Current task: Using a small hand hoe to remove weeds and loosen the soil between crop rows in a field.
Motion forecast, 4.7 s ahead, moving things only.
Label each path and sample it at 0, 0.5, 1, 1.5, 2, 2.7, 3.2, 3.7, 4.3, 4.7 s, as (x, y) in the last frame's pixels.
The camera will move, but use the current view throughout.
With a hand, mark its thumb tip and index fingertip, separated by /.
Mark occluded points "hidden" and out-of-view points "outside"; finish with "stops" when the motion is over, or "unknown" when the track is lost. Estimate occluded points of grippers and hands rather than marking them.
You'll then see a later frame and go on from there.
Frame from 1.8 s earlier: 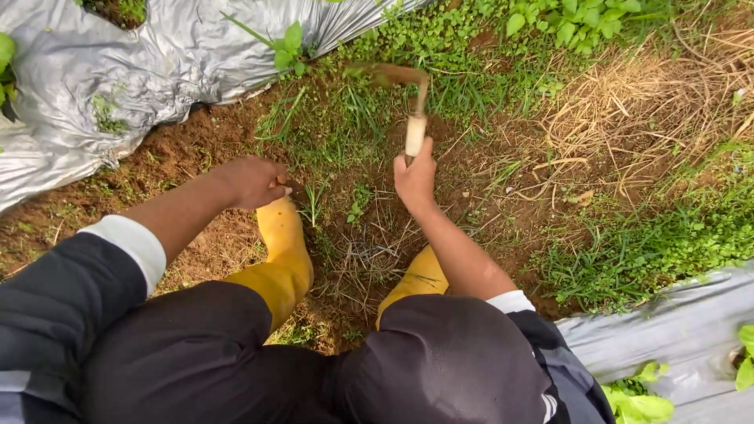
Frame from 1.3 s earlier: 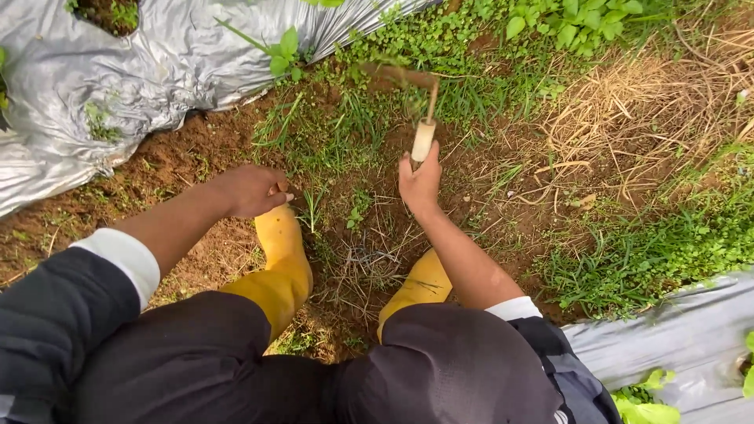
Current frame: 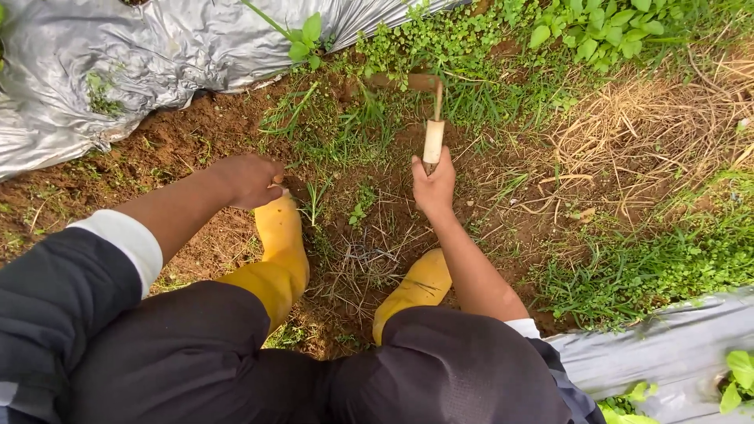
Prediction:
small hand hoe with white-sleeved handle: (435, 125) (398, 142) (377, 139) (363, 137) (356, 135) (419, 131) (395, 123) (438, 100) (421, 108) (427, 122)
right hand: (418, 159)/(424, 155) (397, 183)/(401, 173) (382, 168)/(391, 169) (364, 173)/(373, 167) (368, 170)/(373, 159) (389, 172)/(394, 161) (401, 163)/(404, 159) (423, 144)/(429, 134) (419, 154)/(421, 136) (411, 162)/(414, 151)

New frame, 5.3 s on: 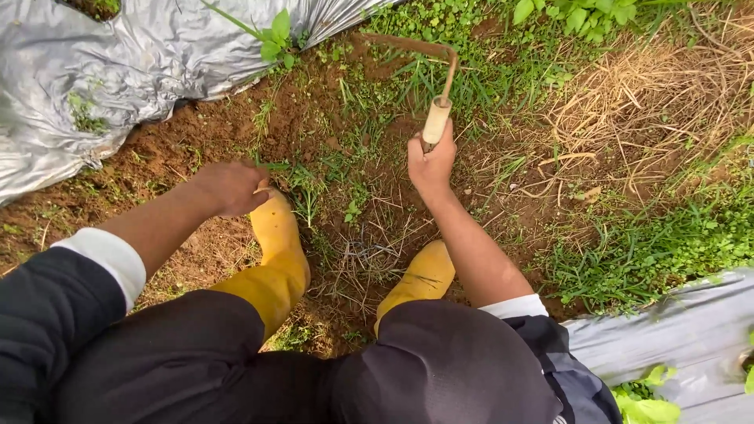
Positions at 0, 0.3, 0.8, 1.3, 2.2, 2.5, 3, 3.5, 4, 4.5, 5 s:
small hand hoe with white-sleeved handle: (441, 107) (430, 113) (422, 106) (394, 115) (370, 141) (352, 119) (396, 103) (390, 109) (352, 118) (396, 108) (486, 134)
broad-leaved green weed: (276, 39) (276, 39) (276, 39) (276, 39) (276, 39) (276, 39) (276, 39) (288, 79) (285, 97) (313, 177) (309, 184)
left hand: (267, 195)/(267, 180) (269, 196)/(268, 183) (270, 197)/(268, 186) (270, 196)/(267, 187) (290, 140)/(288, 151) (292, 173)/(291, 177) (300, 150)/(289, 135) (275, 99)/(289, 90) (280, 114)/(288, 110) (298, 186)/(291, 178) (289, 178)/(290, 166)
right hand: (416, 141)/(417, 127) (409, 148)/(411, 139) (412, 143)/(416, 135) (404, 159)/(407, 148) (364, 162)/(376, 156) (353, 152)/(366, 149) (378, 136)/(382, 140) (366, 143)/(371, 138) (356, 147)/(371, 143) (396, 135)/(398, 148) (473, 157)/(465, 169)

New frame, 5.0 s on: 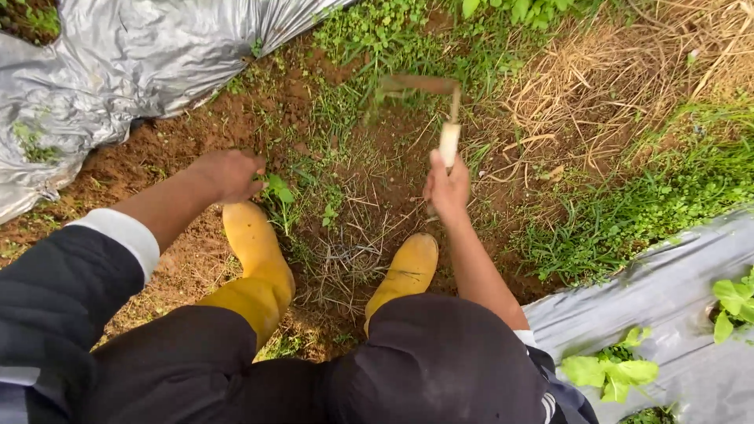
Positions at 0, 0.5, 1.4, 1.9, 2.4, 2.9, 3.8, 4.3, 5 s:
small hand hoe with white-sleeved handle: (451, 127) (509, 123) (411, 153) (411, 170) (423, 174) (440, 179) (379, 211) (404, 148) (352, 214)
right hand: (441, 151)/(434, 164) (471, 135)/(460, 141) (402, 184)/(400, 191) (399, 193)/(401, 198) (417, 208)/(420, 213) (408, 207)/(408, 210) (383, 238)/(390, 236) (388, 198)/(390, 183) (365, 239)/(375, 234)

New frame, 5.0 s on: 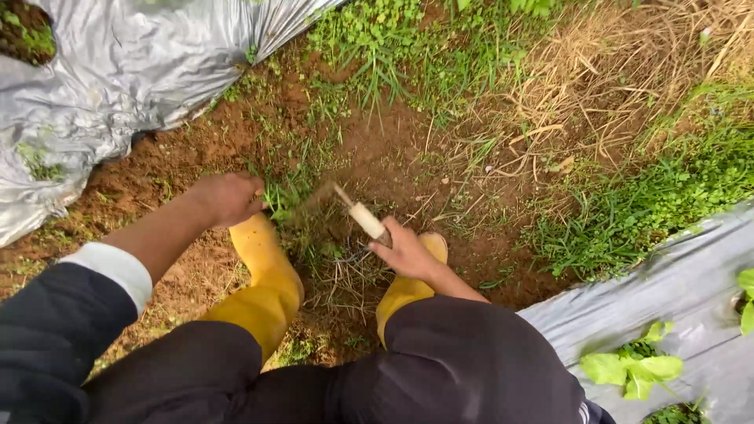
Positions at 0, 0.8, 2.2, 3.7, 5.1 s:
small hand hoe with white-sleeved handle: (357, 210) (355, 190) (392, 131) (434, 110) (482, 85)
left hand: (259, 200)/(257, 187) (259, 201)/(258, 188) (266, 199)/(264, 183) (264, 186)/(263, 169) (271, 191)/(274, 174)
right hand: (371, 235)/(381, 229) (383, 223)/(382, 214) (371, 175)/(381, 172) (420, 148)/(420, 149) (442, 142)/(448, 120)

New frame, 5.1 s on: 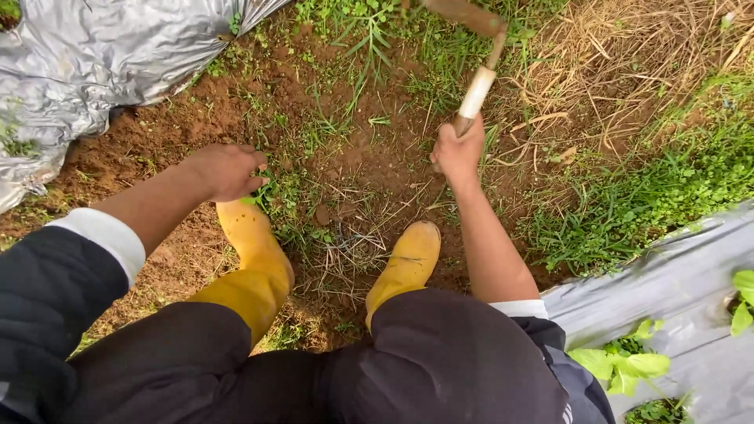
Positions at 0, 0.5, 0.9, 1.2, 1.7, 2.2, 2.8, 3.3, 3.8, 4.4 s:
small hand hoe with white-sleeved handle: (484, 73) (370, 123) (366, 97) (373, 72) (474, 44) (369, 86) (405, 56) (463, 55) (447, 50) (357, 92)
left hand: (260, 181)/(264, 163) (252, 183)/(254, 164) stops
right hand: (441, 132)/(448, 109) (388, 164)/(395, 158) (383, 144)/(390, 139) (386, 125)/(392, 118) (415, 105)/(420, 87) (396, 136)/(397, 122) (404, 114)/(408, 102) (411, 104)/(418, 100) (408, 109)/(417, 99) (356, 131)/(371, 132)

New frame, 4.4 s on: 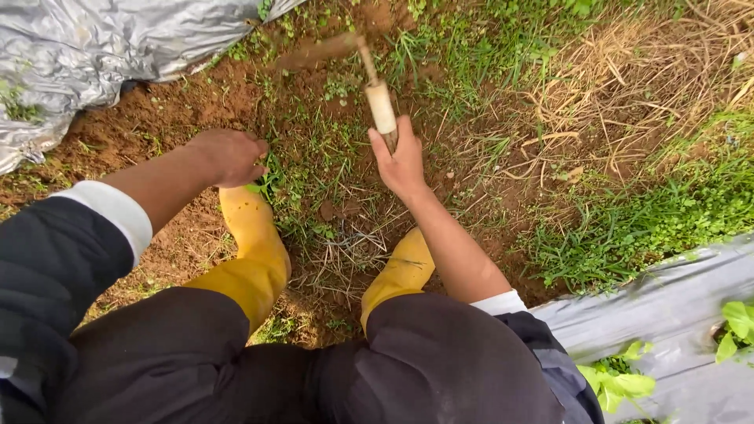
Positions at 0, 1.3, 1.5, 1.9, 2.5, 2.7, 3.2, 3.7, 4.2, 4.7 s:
small hand hoe with white-sleeved handle: (376, 88) (334, 96) (325, 78) (322, 77) (344, 71) (348, 125) (371, 134) (386, 112) (460, 103) (505, 116)
left hand: (260, 171)/(261, 154) (251, 179)/(254, 162) (250, 181)/(252, 165) (253, 180)/(255, 161) (246, 191)/(251, 164) (245, 197)/(249, 167) (247, 189)/(250, 165) (254, 182)/(256, 160) (249, 182)/(250, 162) (250, 180)/(251, 157)
right hand: (372, 128)/(385, 130) (347, 138)/(360, 133) (345, 128)/(359, 124) (342, 128)/(356, 118) (363, 129)/(368, 120) (375, 176)/(379, 165) (382, 176)/(392, 173) (396, 155)/(406, 154) (437, 149)/(440, 149) (447, 138)/(453, 135)

